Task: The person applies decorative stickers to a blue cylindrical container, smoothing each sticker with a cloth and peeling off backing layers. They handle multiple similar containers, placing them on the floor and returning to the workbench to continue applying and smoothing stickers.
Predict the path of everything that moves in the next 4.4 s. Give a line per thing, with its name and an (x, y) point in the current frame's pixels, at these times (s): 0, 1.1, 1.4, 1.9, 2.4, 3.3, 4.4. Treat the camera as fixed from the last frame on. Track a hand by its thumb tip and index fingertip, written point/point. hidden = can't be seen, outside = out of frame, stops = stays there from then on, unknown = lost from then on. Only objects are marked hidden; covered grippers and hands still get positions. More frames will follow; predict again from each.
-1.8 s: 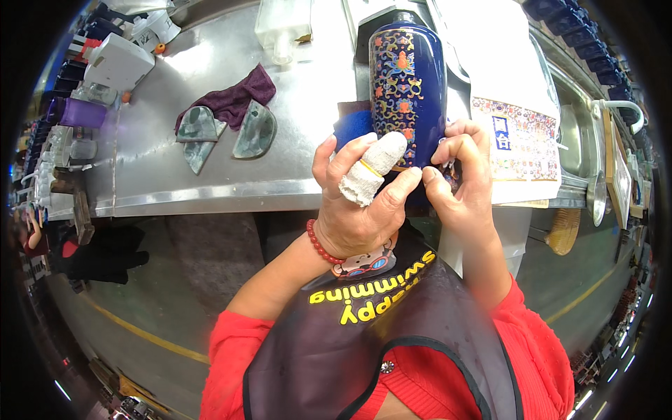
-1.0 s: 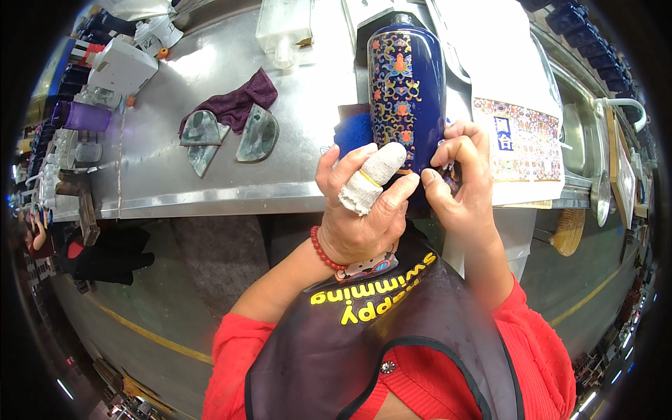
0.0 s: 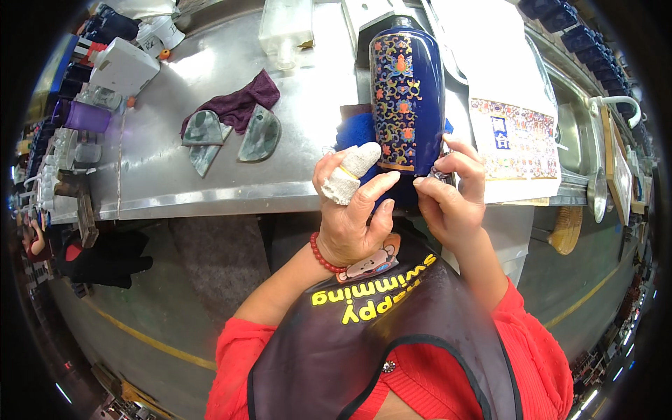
crumpled sticker film scrap: (441, 173) (446, 211) (453, 228) (469, 206) (456, 203) (442, 211) (455, 192)
left hand: (386, 202)/(394, 174) (442, 230)/(450, 197) (425, 226)/(430, 198) (391, 172)/(407, 172) (402, 171)/(400, 157) (446, 219)/(445, 205) (389, 130)/(418, 105)
right hand: (422, 184)/(422, 178) (437, 227)/(458, 182) (449, 227)/(457, 213) (461, 212)/(467, 197) (450, 212)/(460, 200) (443, 225)/(449, 211) (459, 198)/(466, 191)

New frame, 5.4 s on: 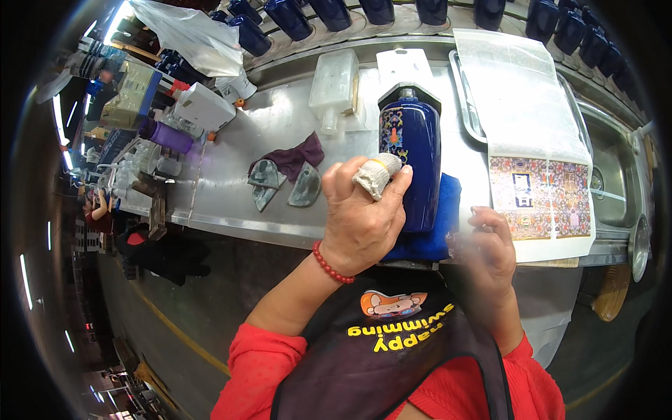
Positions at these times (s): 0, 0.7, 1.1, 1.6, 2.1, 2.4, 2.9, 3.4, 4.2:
crumpled sticker film scrap: hidden (446, 217) (455, 187) (455, 192) (458, 159) (459, 159) (458, 159) hidden hidden
left hand: (389, 197)/(411, 172) (407, 235)/(382, 174) (404, 230)/(390, 174) (411, 232)/(388, 169) stops

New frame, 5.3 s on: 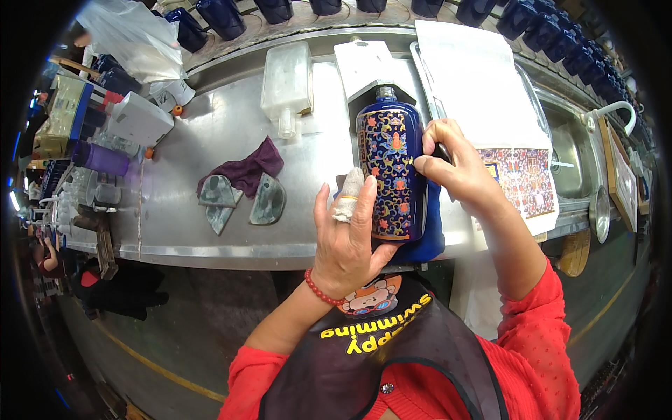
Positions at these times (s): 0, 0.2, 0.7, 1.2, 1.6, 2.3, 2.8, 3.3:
crumpled sticker film scrap: hidden hidden hidden (445, 161) (443, 162) (482, 270) (475, 307) (518, 264)
left hand: (397, 239)/(369, 177) (398, 239)/(370, 177) (392, 241)/(366, 180) (392, 239)/(365, 185) (382, 243)/(358, 192) (454, 273)/(477, 251) (460, 298)/(473, 295) (458, 296)/(486, 272)
right hand: (418, 166)/(431, 153) (417, 164)/(428, 153) (435, 187)/(417, 164) (436, 225)/(424, 213) (452, 178)/(444, 154) (466, 257)/(465, 261) (462, 310)/(463, 308) (517, 268)/(518, 267)

